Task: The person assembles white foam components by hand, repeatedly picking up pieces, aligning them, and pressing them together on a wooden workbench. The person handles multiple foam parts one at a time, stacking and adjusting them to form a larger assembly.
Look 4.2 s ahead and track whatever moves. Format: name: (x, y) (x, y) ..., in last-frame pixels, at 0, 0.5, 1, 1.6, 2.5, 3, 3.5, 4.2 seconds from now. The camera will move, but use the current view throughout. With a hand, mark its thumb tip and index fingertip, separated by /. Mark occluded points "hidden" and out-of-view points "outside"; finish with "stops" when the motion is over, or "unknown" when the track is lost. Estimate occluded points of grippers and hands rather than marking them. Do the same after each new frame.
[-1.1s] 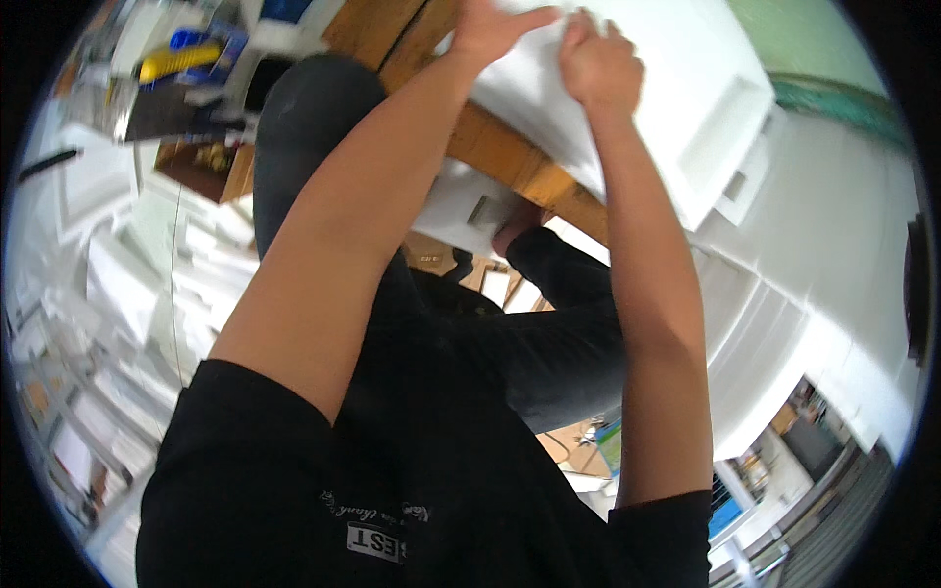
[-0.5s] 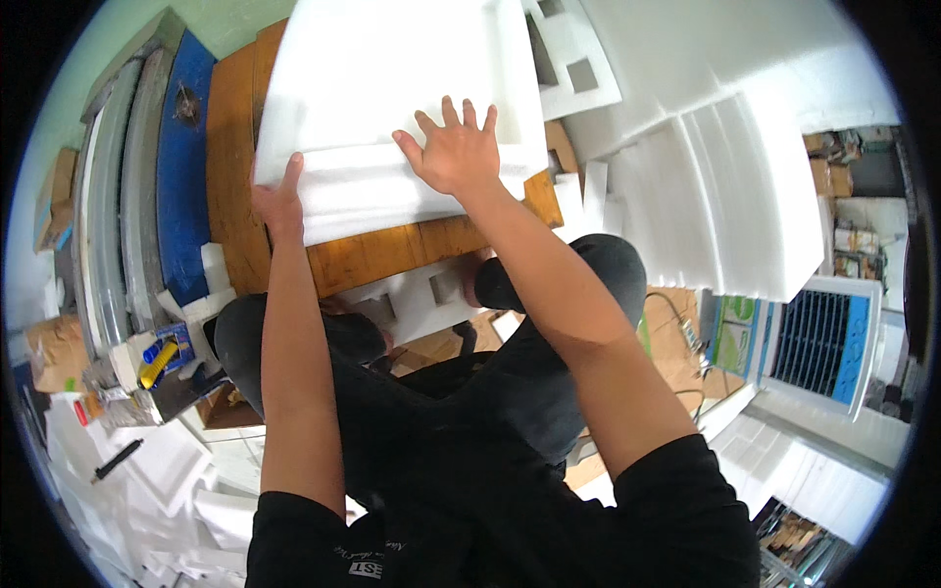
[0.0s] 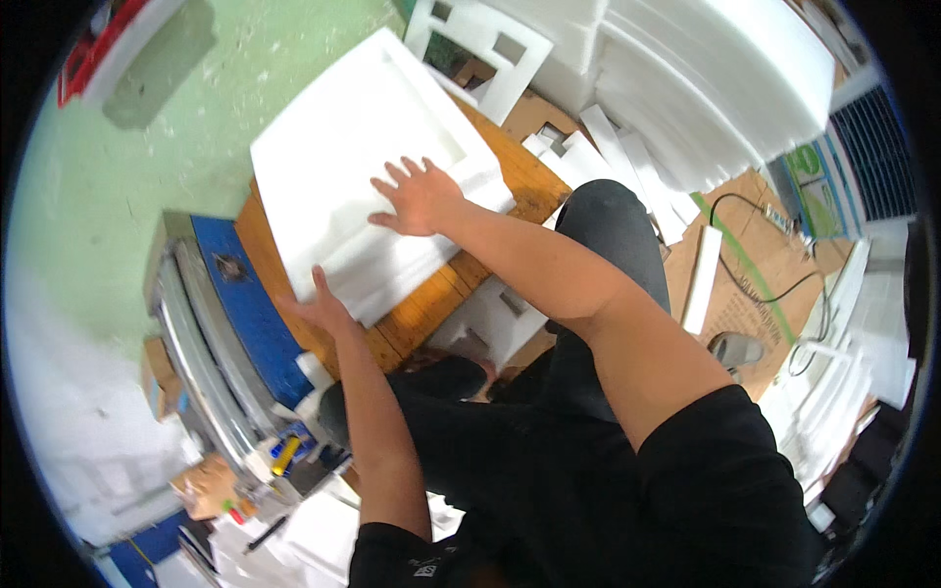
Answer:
white foam tray with raised edges: (368, 162) (358, 165) (359, 175) (337, 164) (232, 201) (190, 265) (237, 236) (259, 248)
left hand: (312, 272)/(283, 285) (464, 194)/(441, 167) (468, 193)/(452, 178) (341, 224)/(287, 229) (173, 315)/(125, 286) (205, 342)/(160, 319) (168, 362)/(160, 317) (162, 370)/(150, 315)
right hand: (368, 213)/(373, 179) (483, 96)/(469, 110) (477, 116)/(459, 128) (443, 138)/(473, 115) (356, 280)/(387, 251) (153, 164)/(166, 140) (226, 35)/(251, 12) (198, 39)/(240, 25)

